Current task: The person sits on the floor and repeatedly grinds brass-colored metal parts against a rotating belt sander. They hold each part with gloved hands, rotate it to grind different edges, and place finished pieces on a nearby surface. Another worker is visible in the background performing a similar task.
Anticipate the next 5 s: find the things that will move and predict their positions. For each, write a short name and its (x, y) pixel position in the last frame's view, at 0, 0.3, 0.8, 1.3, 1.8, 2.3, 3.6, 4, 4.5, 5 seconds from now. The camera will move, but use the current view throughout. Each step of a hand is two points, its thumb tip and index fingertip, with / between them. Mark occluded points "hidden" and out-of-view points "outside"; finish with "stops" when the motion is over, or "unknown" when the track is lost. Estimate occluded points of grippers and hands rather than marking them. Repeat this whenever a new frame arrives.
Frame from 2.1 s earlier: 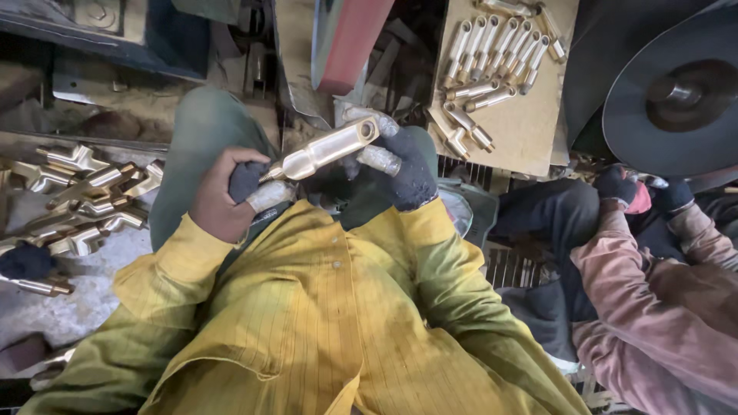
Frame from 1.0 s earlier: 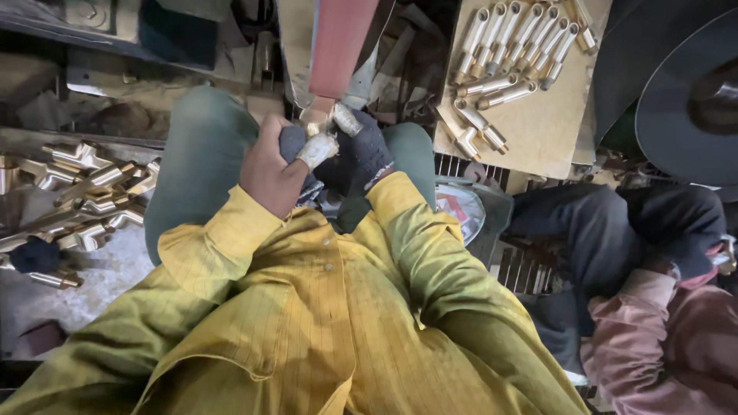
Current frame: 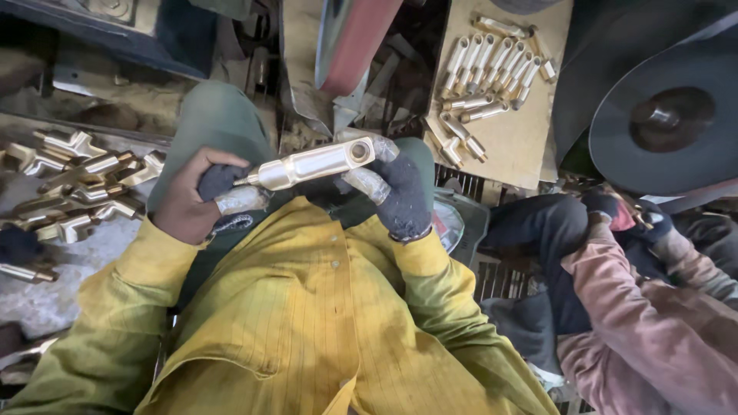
brass offset fitting with threaded tip: (311, 164) (311, 165) (310, 129) (316, 121) (318, 157) (317, 163) (338, 165) (340, 163) (356, 169) (359, 174)
dark knitted rag: (220, 183) (223, 189) (280, 174) (298, 145) (229, 157) (228, 153) (253, 151) (259, 152) (274, 164) (286, 158)
left hand: (257, 205)/(243, 168) (259, 211)/(245, 172) (304, 180)/(282, 155) (316, 152)/(296, 135) (260, 180)/(257, 149) (254, 167)/(255, 138) (282, 174)/(280, 138) (289, 178)/(287, 139) (306, 189)/(302, 154) (314, 180)/(309, 148)
right hand: (351, 173)/(348, 140) (349, 171)/(345, 138) (334, 117)/(322, 113) (334, 112)/(319, 108) (357, 176)/(356, 135) (355, 191)/(364, 151) (380, 191)/(384, 152) (379, 190)/(387, 148) (393, 193)/(404, 162) (383, 203)/(402, 159)

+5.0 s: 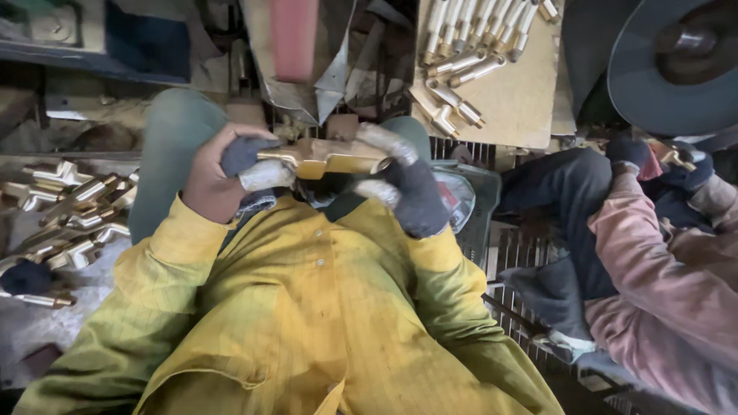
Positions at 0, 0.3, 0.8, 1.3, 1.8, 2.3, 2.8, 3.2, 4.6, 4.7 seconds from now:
brass offset fitting with threaded tip: (329, 160) (346, 179) (533, 115) (521, 104) (487, 119) stops
brass offset fitting with threaded tip: hidden hidden hidden hidden hidden outside outside outside (268, 207) (267, 219)
dark knitted rag: (244, 158) (272, 156) (233, 170) (237, 169) (237, 167) (131, 244) outside (159, 358) (291, 219) (250, 198)
left hand: (279, 176)/(269, 142) (294, 166)/(292, 147) (259, 180)/(242, 157) (267, 178)/(247, 158) (259, 176)/(241, 151) (159, 252)/(125, 230) (133, 393)/(118, 401) (131, 356)/(136, 387) (301, 237)/(295, 199) (276, 212)/(261, 178)
right hand: (356, 188)/(369, 137) (359, 205)/(363, 166) (527, 130)/(524, 131) (510, 128)/(522, 135) (313, 179)/(316, 168) (322, 205)/(316, 189) (311, 208)/(310, 196) (318, 205)/(318, 196) (306, 200)/(298, 179) (310, 209)/(299, 189)

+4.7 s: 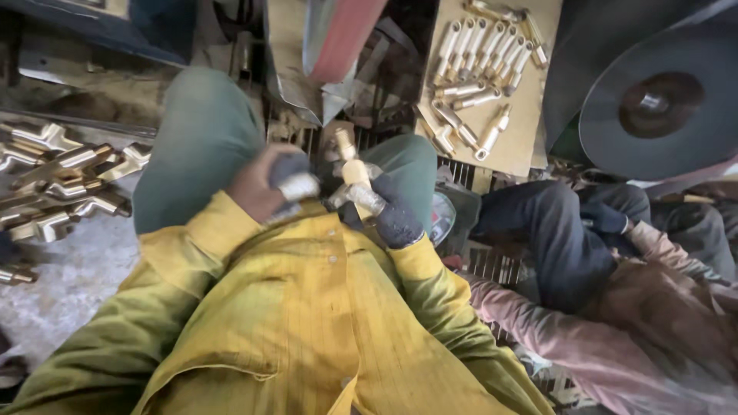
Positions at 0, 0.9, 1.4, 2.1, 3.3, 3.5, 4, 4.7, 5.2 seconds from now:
brass offset fitting with threaded tip: (354, 173) (341, 157) (350, 138) (334, 110) (330, 112) (328, 108) (353, 138) (356, 128) (338, 114)
dark knitted rag: (288, 171) (280, 151) (287, 132) (285, 105) (277, 110) (273, 104) (280, 137) (290, 130) (296, 135)
left hand: (311, 188)/(301, 155) (290, 156)/(298, 136) (306, 150)/(300, 127) (307, 111)/(301, 106) (298, 118)/(284, 100) (290, 107)/(284, 94) (309, 158)/(301, 118) (313, 151)/(302, 122) (320, 151)/(311, 128)
right hand: (354, 187)/(342, 169) (389, 169)/(363, 161) (375, 160)/(375, 135) (367, 123)/(360, 122) (365, 120)/(359, 114) (358, 115)/(350, 114) (383, 162)/(387, 127) (393, 135)/(393, 108) (379, 95)/(375, 83)

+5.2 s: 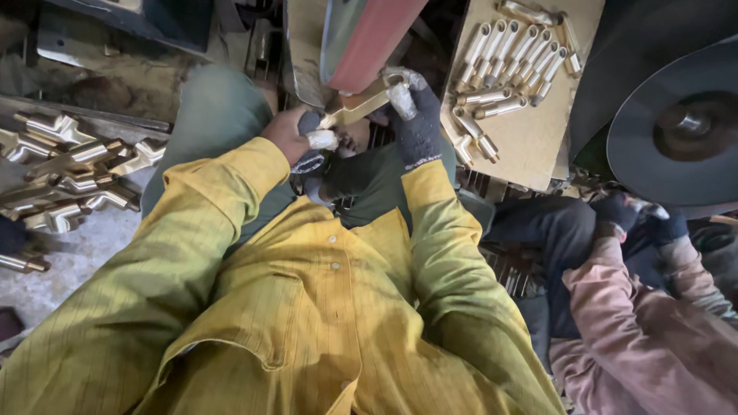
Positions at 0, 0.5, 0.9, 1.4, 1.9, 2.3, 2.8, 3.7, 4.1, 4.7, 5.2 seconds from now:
brass offset fitting with threaded tip: (357, 106) (348, 102) (347, 102) (353, 110) (337, 99) (335, 94) (337, 97) (335, 96) (327, 98) (308, 91) (304, 90)
dark knitted rag: (310, 124) (315, 125) (312, 121) (278, 93) (275, 78) (273, 74) (272, 73) (270, 70) (260, 74) (242, 69) (237, 71)
left hand: (334, 142)/(326, 118) (333, 135)/(325, 113) (334, 133)/(327, 112) (299, 103)/(296, 83) (299, 83)/(291, 75) (295, 77)/(294, 71) (297, 82)/(290, 69) (290, 78)/(286, 70) (284, 78)/(278, 71) (263, 72)/(259, 62) (256, 72)/(259, 59)
right hand: (398, 89)/(395, 75) (391, 66)/(383, 65) (385, 71)/(381, 63) (383, 135)/(387, 120) (378, 115)/(370, 113) (372, 104)/(358, 109) (379, 122)/(371, 116) (373, 117)/(361, 119) (367, 120)/(357, 117) (346, 108)/(334, 112) (346, 103)/(333, 107)

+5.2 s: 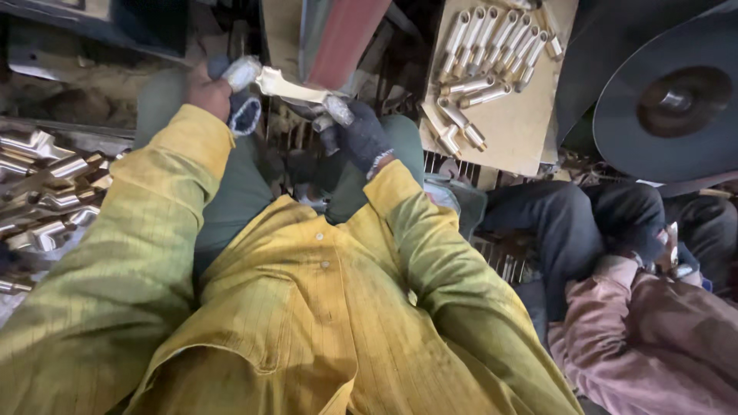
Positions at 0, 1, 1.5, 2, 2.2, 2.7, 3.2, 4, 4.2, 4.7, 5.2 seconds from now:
brass offset fitting with threaded tip: (291, 88) (324, 129) (313, 108) (319, 99) (325, 102) (321, 143) (320, 147) (339, 164) stops
dark knitted rag: (221, 71) (266, 178) (285, 149) (300, 122) (295, 120) (221, 153) (223, 159) (261, 202) (262, 204) stops
left hand: (241, 72)/(243, 58) (289, 186)/(267, 156) (306, 159)/(286, 134) (323, 129)/(302, 111) (320, 127)/(297, 111) (258, 176)/(246, 140) (259, 189)/(248, 149) (292, 236)/(277, 189) (292, 240)/(279, 193) (298, 235)/(283, 193) (298, 241)/(281, 197)
right hand: (334, 98)/(321, 103) (365, 109)/(347, 95) (330, 104)/(324, 104) (343, 94)/(324, 96) (346, 91)/(334, 101) (357, 160)/(358, 123) (361, 164)/(360, 125) (348, 181)/(368, 108) (347, 185)/(370, 105) stops

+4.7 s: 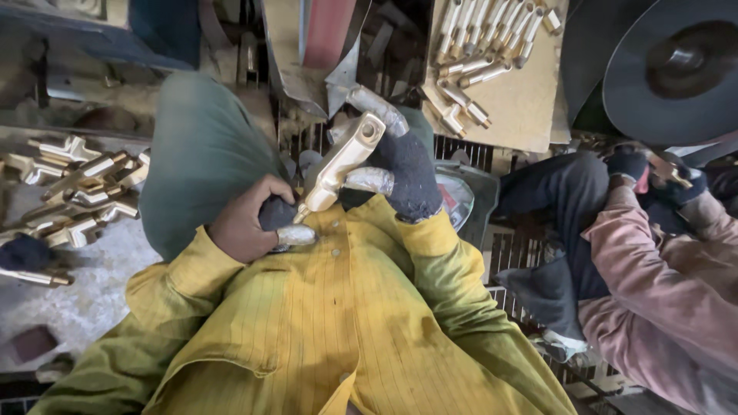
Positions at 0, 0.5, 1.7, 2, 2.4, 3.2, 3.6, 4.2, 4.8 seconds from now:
brass offset fitting with threaded tip: (340, 165) (339, 163) (347, 162) (347, 164) (342, 162) (334, 155) (333, 157) (334, 152) (338, 149)
dark knitted rag: (277, 213) (276, 215) (292, 225) (293, 228) (280, 218) (265, 211) (265, 211) (280, 211) (285, 214)
left hand: (310, 238)/(291, 200) (309, 244)/(289, 204) (300, 233)/(304, 209) (302, 229)/(305, 209) (305, 233)/(295, 199) (273, 210)/(275, 186) (269, 207)/(282, 189) (317, 228)/(292, 192) (318, 223)/(291, 187)
right hand: (348, 186)/(359, 98) (348, 182)/(359, 99) (352, 176)/(356, 98) (356, 177)/(357, 97) (358, 164)/(360, 105) (346, 166)/(356, 106) (351, 162)/(354, 107) stops

